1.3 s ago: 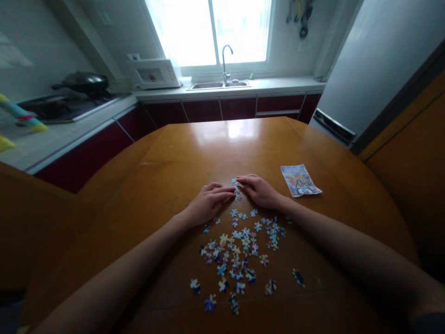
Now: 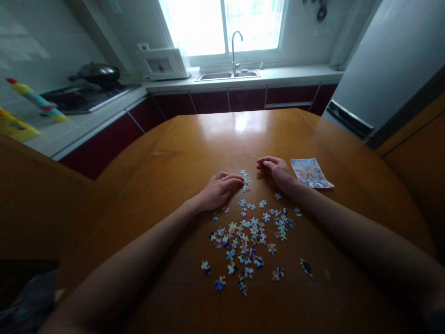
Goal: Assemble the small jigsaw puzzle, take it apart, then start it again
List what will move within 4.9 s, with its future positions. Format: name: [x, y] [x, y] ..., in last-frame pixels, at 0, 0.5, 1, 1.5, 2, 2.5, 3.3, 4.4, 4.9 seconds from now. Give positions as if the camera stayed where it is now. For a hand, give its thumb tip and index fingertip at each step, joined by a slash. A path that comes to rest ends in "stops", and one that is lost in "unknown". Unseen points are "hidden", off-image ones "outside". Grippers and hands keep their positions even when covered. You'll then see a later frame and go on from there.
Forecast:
pale multicolored puzzle piece: hidden hidden hidden hidden [233, 201] [246, 188] [245, 194] stops
right hand: [262, 162]/[258, 163] [264, 160]/[261, 161] [228, 216]/[227, 221] [223, 230]/[222, 232] [234, 201]/[236, 202] [249, 188]/[248, 188] [248, 196]/[248, 196] stops

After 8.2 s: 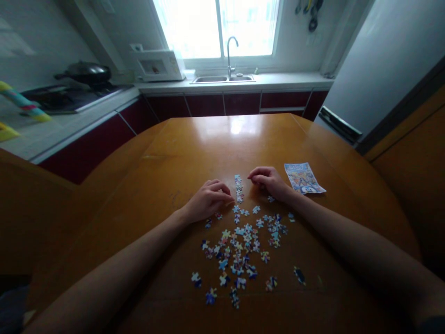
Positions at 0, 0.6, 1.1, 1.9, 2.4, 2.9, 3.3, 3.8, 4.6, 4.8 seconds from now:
light blue and lilac puzzle piece: [237, 219] [237, 219] [237, 219] [237, 221] [239, 212] [241, 206] stops
light blue puzzle piece: [236, 209] [233, 210] [222, 224] stops
light blue puzzle piece: [245, 212] [244, 212] [261, 215] stops
left hand: [229, 199]/[236, 202] [228, 204]/[237, 211] [226, 211]/[226, 225] [235, 218]/[241, 218] [235, 214]/[236, 213] [238, 209]/[239, 208] [239, 207]/[239, 206] [237, 205]/[239, 204] [234, 203]/[240, 204] [235, 206]/[244, 206]
right hand: [253, 179]/[249, 179] [254, 205]/[244, 214] [260, 208]/[261, 216] [256, 199]/[252, 205] [255, 198]/[251, 204] [254, 197]/[249, 202] [253, 197]/[248, 202] [253, 201]/[246, 208] [251, 188]/[244, 192] [250, 190]/[244, 194]

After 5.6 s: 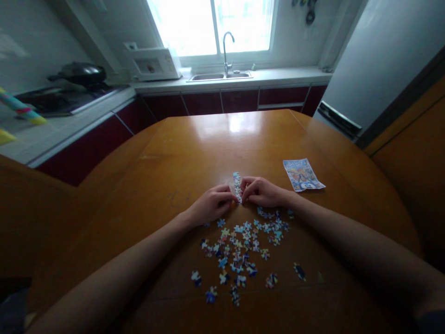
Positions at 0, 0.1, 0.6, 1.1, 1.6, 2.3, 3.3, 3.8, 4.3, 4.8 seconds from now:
left hand: [232, 202]/[240, 204] [231, 202]/[240, 204] [232, 202]/[240, 204] [231, 207]/[238, 210] [232, 205]/[239, 208] [231, 202]/[239, 205] [225, 192]/[231, 195] [226, 193]/[231, 195] [231, 202]/[237, 206] unknown
right hand: [249, 198]/[244, 205] [248, 199]/[243, 206] [247, 202]/[241, 204] [245, 203]/[245, 204] [245, 202]/[245, 203] [242, 193]/[248, 198] [244, 188]/[247, 193] [244, 186]/[247, 193] [249, 174]/[250, 182] [248, 176]/[250, 184]

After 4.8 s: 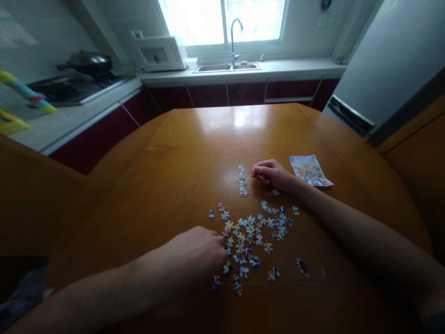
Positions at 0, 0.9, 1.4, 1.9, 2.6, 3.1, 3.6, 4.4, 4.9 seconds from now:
blue and purple puzzle piece: [216, 282] hidden hidden hidden [241, 210] [241, 192] [244, 195] stops
right hand: [254, 170]/[255, 178] [253, 171]/[255, 179] [253, 171]/[255, 179] [253, 172]/[255, 180] [253, 171]/[254, 179] [245, 198]/[245, 198] [247, 198]/[248, 199] stops

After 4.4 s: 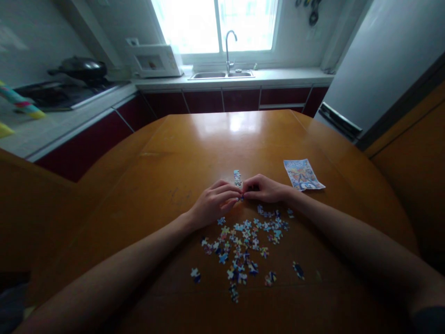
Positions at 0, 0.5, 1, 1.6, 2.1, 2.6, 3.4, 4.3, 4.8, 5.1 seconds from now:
left hand: [238, 201]/[244, 199] [239, 205]/[241, 204] [239, 205]/[240, 204] [239, 206]/[241, 207] [237, 199]/[239, 202] [236, 199]/[236, 207] [237, 200]/[234, 209] [239, 199]/[240, 205] [235, 193]/[228, 203] [231, 188]/[224, 198]
right hand: [244, 198]/[243, 199] [243, 200]/[242, 202] [242, 191]/[242, 195] [242, 191]/[242, 195] [243, 192]/[241, 195] [250, 198]/[244, 206] [249, 199]/[242, 206] [250, 190]/[243, 194] stops

